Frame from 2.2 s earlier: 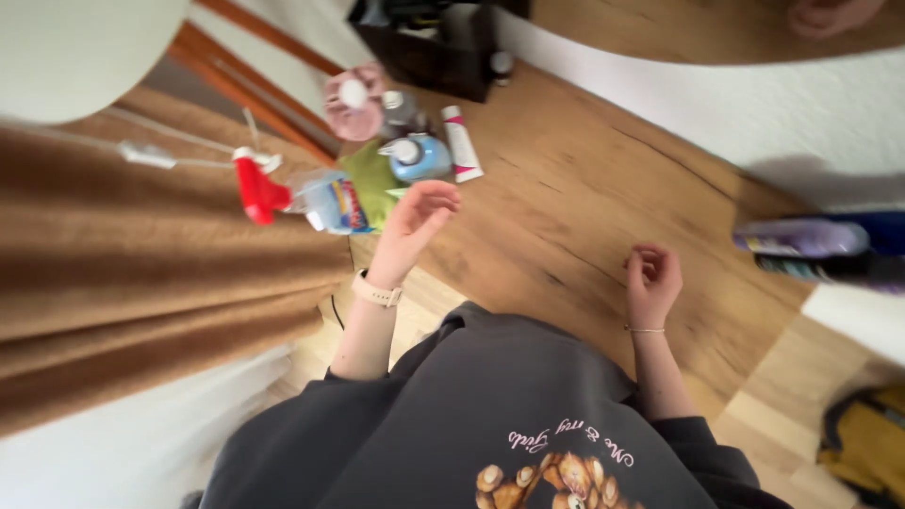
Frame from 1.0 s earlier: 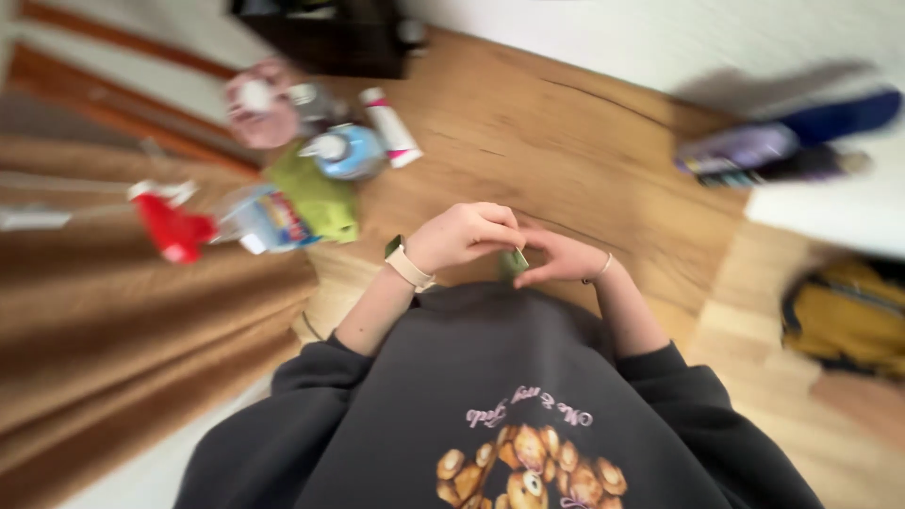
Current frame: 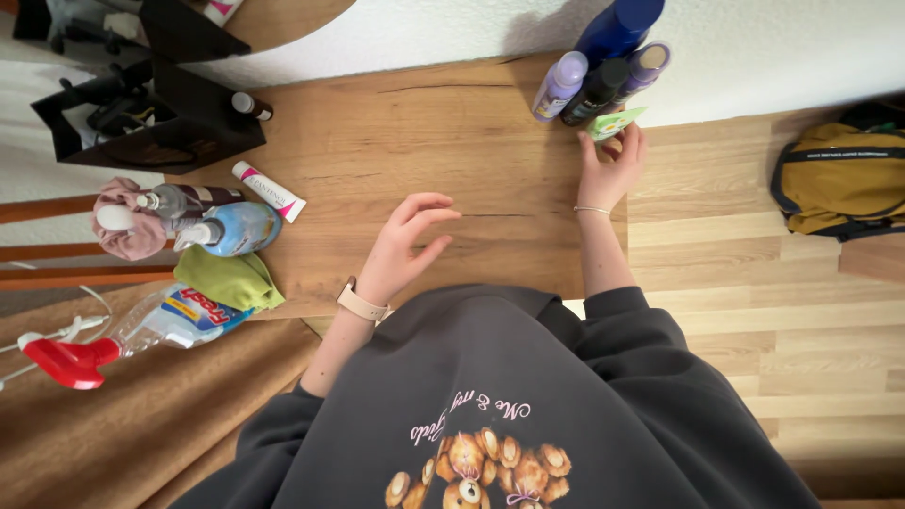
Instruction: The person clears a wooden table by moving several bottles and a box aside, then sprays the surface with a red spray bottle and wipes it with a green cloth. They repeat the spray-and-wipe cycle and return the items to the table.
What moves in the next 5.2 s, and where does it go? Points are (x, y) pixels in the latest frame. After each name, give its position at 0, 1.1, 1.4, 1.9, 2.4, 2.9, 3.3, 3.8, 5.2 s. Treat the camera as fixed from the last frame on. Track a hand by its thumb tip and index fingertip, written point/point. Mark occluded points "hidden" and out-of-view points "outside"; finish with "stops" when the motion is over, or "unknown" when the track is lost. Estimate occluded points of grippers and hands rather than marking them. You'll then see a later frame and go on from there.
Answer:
clear bottle with dark liquid: (184, 201) (184, 201) (184, 190) (175, 172) (388, 216) (417, 207) (407, 198) stops
pale lilac can with white cap: (124, 219) (124, 219) (124, 219) (124, 219) (124, 219) (142, 230) (126, 215) (101, 252) (500, 87)
pink scrunchie: (130, 222) (130, 222) (130, 222) (130, 222) (130, 222) (137, 208) (119, 215) (145, 247) hidden
left hand: (451, 240)/(458, 217) (146, 266)/(135, 249) (150, 201)/(145, 181) (146, 189)/(127, 171) (349, 234)/(328, 217) (129, 224)/(102, 206) (106, 229)/(100, 215) (102, 267)/(86, 249) (509, 126)/(519, 68)
right hand: (579, 134)/(629, 116) (511, 164)/(520, 153) (460, 161)/(464, 147) (452, 170)/(453, 152) (378, 243)/(380, 195) (407, 239)/(401, 188) (458, 204)/(456, 165) (259, 250)/(228, 181) (520, 161)/(558, 115)

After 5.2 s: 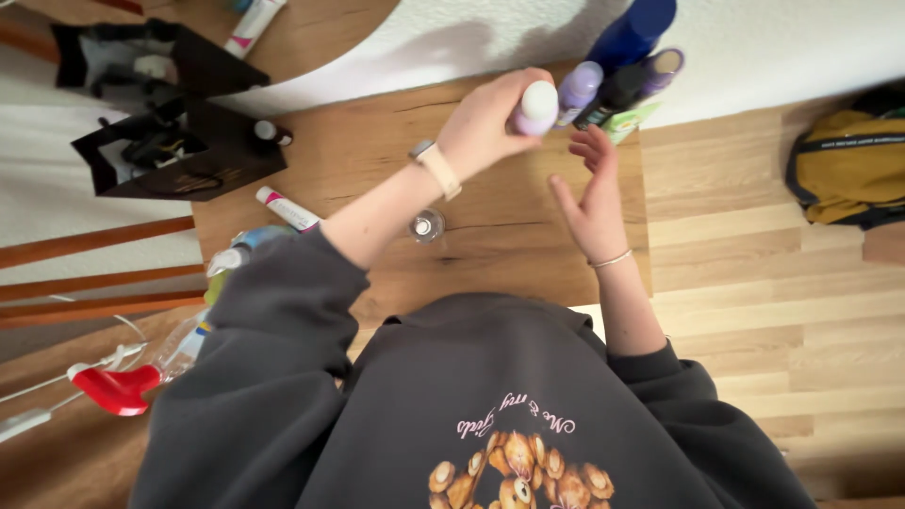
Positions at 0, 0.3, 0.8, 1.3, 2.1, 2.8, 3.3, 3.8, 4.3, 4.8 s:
clear bottle with dark liquid: (426, 226) (426, 226) (426, 226) (426, 226) (426, 226) (528, 83) (540, 78) (535, 70) (545, 86) (545, 86)
pale lilac can with white cap: (534, 110) (535, 73) (548, 27) (573, 28) (585, 39) stops
left hand: (540, 143)/(549, 87) (536, 107)/(543, 62) (544, 65)/(557, 10) (558, 57)/(570, 12) (428, 239)/(443, 181) (551, 101)/(515, 67) (537, 113)/(528, 60) (536, 104)/(517, 61) (466, 188)/(446, 157) (309, 311)/(307, 298)
right hand: (553, 178)/(590, 130) (602, 148)/(620, 117) (608, 145)/(617, 118) (610, 151)/(616, 123) (500, 227)/(489, 195) (551, 209)/(546, 180) (568, 207)/(564, 179) (569, 212)/(563, 186) (552, 201)/(528, 212) (341, 219)/(336, 198)

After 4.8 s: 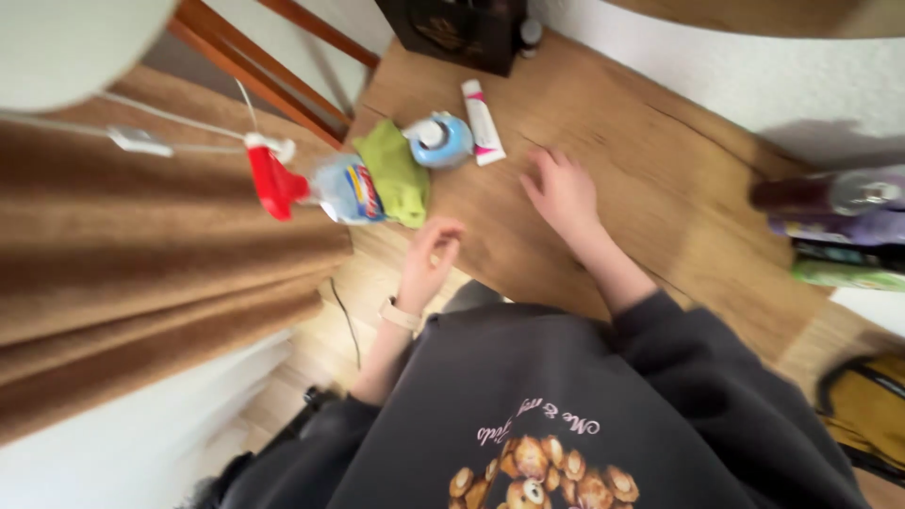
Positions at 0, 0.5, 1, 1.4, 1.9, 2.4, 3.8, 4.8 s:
white and pink tube: (482, 123) (505, 157) (772, 263) (777, 266) (778, 260) (787, 249) (743, 255) (743, 255)
black gift bag: (455, 31) (455, 31) (455, 31) (455, 31) (455, 31) (455, 31) (558, 93) (693, 161)
small dark bottle with white cap: (530, 35) (530, 35) (530, 35) (530, 35) (530, 35) (530, 35) (635, 199) (698, 229)
left hand: (459, 239)/(467, 229) (474, 249)/(485, 239) (571, 270)/(580, 272) (577, 287)/(588, 287) (572, 294)/(589, 295) (529, 239)/(544, 239) (534, 90)/(556, 56) (693, 157)/(732, 128)
right hand: (524, 179)/(532, 158) (525, 172)/(533, 165) (783, 280)/(805, 273) (796, 270)/(817, 273) (808, 266)/(825, 270) (804, 263)/(826, 249) (625, 206)/(644, 187) (681, 242)/(695, 237)

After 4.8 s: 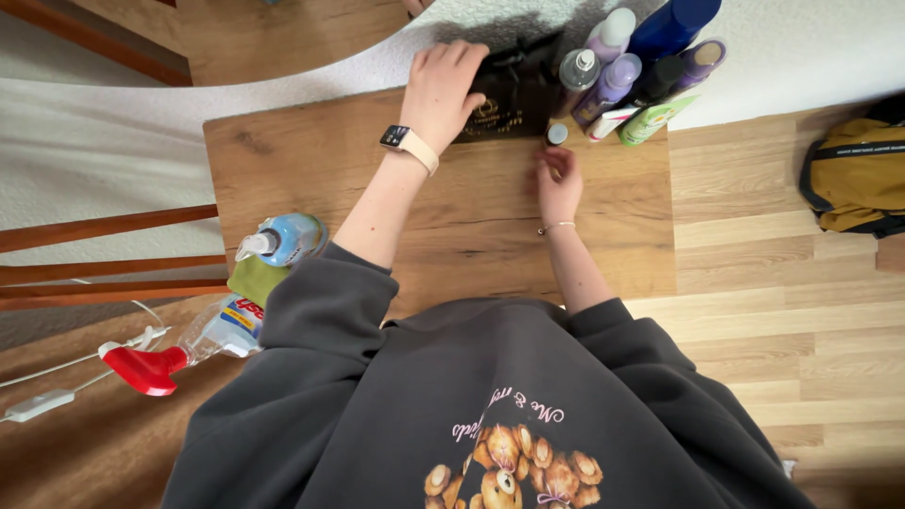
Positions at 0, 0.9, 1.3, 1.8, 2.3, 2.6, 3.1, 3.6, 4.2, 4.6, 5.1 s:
black gift bag: (502, 93) (517, 86) (517, 83) (402, 133) stops
blue pump bottle: (288, 239) (288, 239) (288, 239) (288, 239) (224, 277) (295, 285) (534, 239) (529, 229) (428, 201) (357, 204) (357, 204)
spray bottle with red trigger: (202, 341) (202, 341) (202, 341) (202, 341) (202, 341) (202, 341) (202, 341) (202, 341) (202, 341) (202, 341) (183, 324)
green cloth: (254, 279) (254, 279) (254, 279) (254, 279) (254, 279) (254, 279) (254, 279) (254, 279) (254, 279) (254, 279) (358, 294)
left hand: (480, 98)/(484, 58) (492, 99)/(495, 30) (487, 91)/(489, 19) (362, 322)/(365, 308) (245, 410)/(215, 424) (242, 405)/(230, 407) (273, 368)/(279, 367) (284, 364)/(293, 363) (258, 371)/(266, 368) (163, 386)/(59, 409) (116, 338)/(90, 324)
right hand: (543, 163)/(550, 152) (549, 171)/(564, 148) (542, 168)/(559, 150) (428, 241)/(423, 224) (224, 310)/(199, 255) (299, 308)/(297, 261) (533, 254)/(568, 214) (537, 241)/(566, 197) (457, 208)/(496, 175) (227, 314)/(203, 295) (364, 301)/(349, 284)

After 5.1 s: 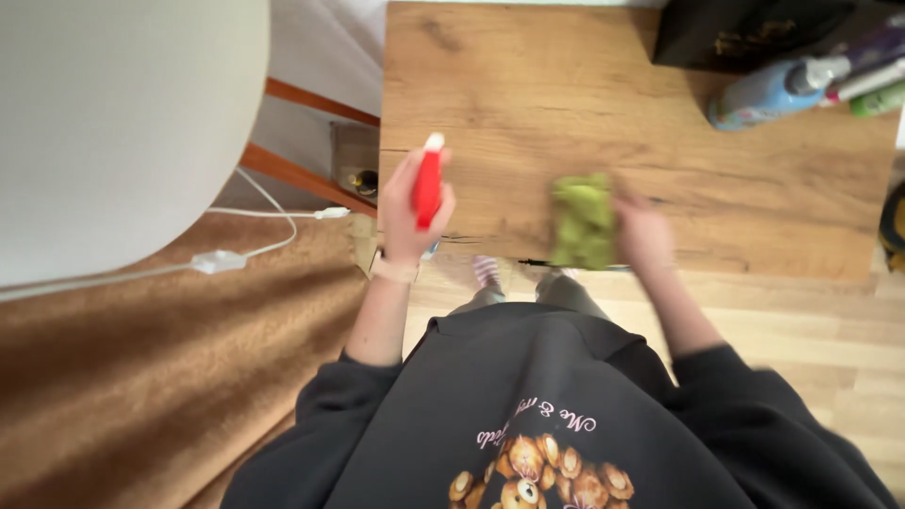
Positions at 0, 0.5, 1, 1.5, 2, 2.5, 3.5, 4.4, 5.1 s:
spray bottle with red trigger: (427, 205) (476, 135) (433, 214) (530, 264) (508, 288) (489, 313) (462, 303) (449, 291) (461, 275)
green cloth: (583, 222) (665, 234) (665, 219) (667, 210) (766, 207) (706, 203) (538, 217) (548, 154) (594, 163)
left hand: (449, 183)/(447, 155) (541, 94)/(520, 112) (484, 160)/(467, 182) (586, 225)/(568, 239) (544, 248)/(542, 252) (518, 278)/(523, 276) (497, 275)/(496, 269) (525, 269)/(529, 260) (541, 282)/(544, 282)
right hand: (618, 224)/(602, 205) (702, 254)/(695, 233) (705, 235)/(702, 217) (680, 230)/(691, 198) (747, 187)/(789, 169) (691, 210)/(702, 190) (543, 224)/(527, 220) (556, 152)/(531, 141) (590, 165)/(567, 150)

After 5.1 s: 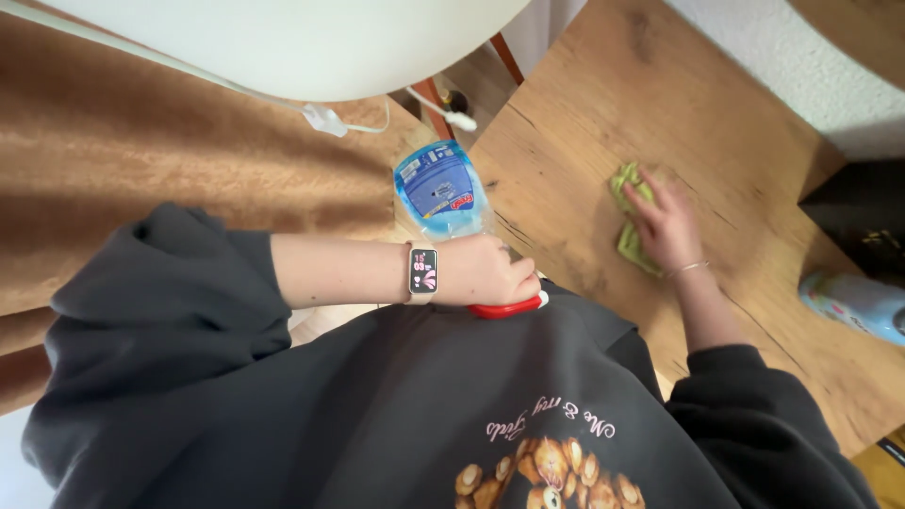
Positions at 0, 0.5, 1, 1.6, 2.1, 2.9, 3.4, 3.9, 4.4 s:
spray bottle with red trigger: (457, 222) (451, 251) (457, 239) (459, 249) (478, 237) (501, 306) (562, 355) (592, 380) (560, 355)
green cloth: (635, 215) (555, 246) (535, 200) (619, 29) (695, 303) (749, 318) (794, 409) (594, 271) (743, 284)
left hand: (521, 276)/(524, 278) (469, 250)/(476, 233) (468, 235)/(479, 221) (461, 246)/(473, 229) (486, 243)/(493, 237) (500, 315)/(514, 313) (561, 367)/(571, 365) (590, 396)/(602, 397) (564, 372)/(574, 367)
right hand: (631, 214)/(623, 187) (538, 259)/(529, 241) (492, 194)/(494, 198) (593, 34)/outside (712, 305)/(726, 290) (734, 320)/(737, 316) (787, 401)/(804, 398) (575, 293)/(580, 275) (696, 288)/(718, 279)

